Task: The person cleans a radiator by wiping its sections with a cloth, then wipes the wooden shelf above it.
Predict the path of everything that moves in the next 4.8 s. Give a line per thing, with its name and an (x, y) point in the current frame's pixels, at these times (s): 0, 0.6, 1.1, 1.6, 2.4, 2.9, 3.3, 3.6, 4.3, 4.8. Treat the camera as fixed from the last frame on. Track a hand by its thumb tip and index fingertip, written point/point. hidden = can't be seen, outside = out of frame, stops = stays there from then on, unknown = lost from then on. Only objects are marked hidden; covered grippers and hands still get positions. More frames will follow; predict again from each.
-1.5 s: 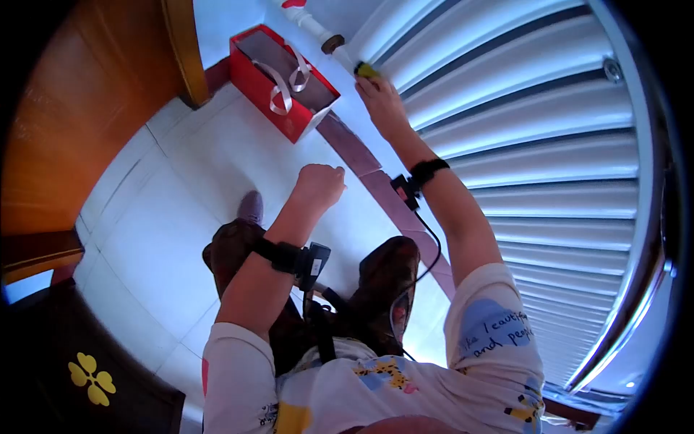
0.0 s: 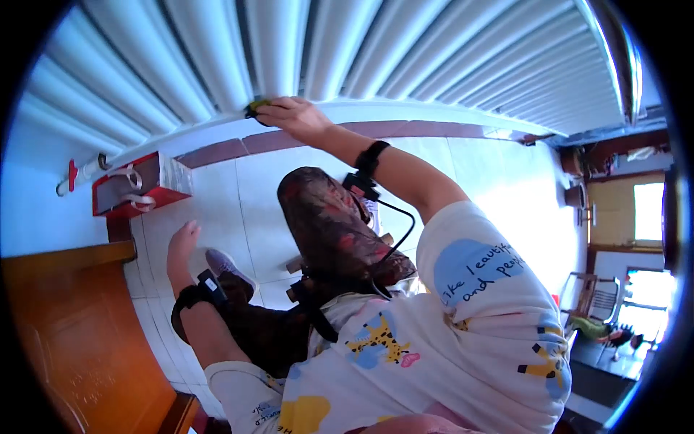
yellow and black cleaning cloth: (258, 110) (427, 105) (532, 77) (469, 117) (560, 36) (427, 123) (427, 175) (392, 200) (469, 154) (466, 135)
left hand: (198, 227)/(192, 220) (177, 247)/(176, 235) (177, 214)/(170, 194) (218, 208)/(212, 169) unknown
right hand: (281, 123)/(262, 117) (439, 121)/(428, 110) (509, 78)/(526, 69) (472, 124)/(481, 118) (540, 40)/(563, 31) (438, 120)/(436, 114) (468, 167)/(444, 151) (414, 189)/(399, 170) (489, 148)/(474, 141) (475, 139)/(464, 135)

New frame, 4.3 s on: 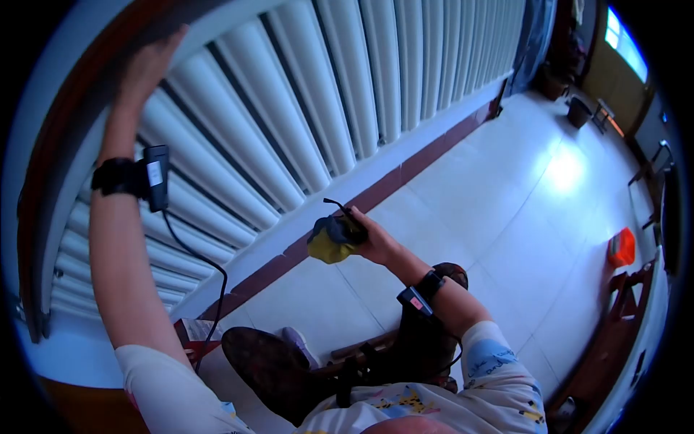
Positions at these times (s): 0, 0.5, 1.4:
yellow and black cleaning cloth: (335, 237) (362, 198) outside
left hand: (181, 40)/(170, 44) (119, 78)/(112, 80) (170, 78)/(161, 86)
right hand: (355, 212)/(338, 217) (373, 195)/(362, 198) outside

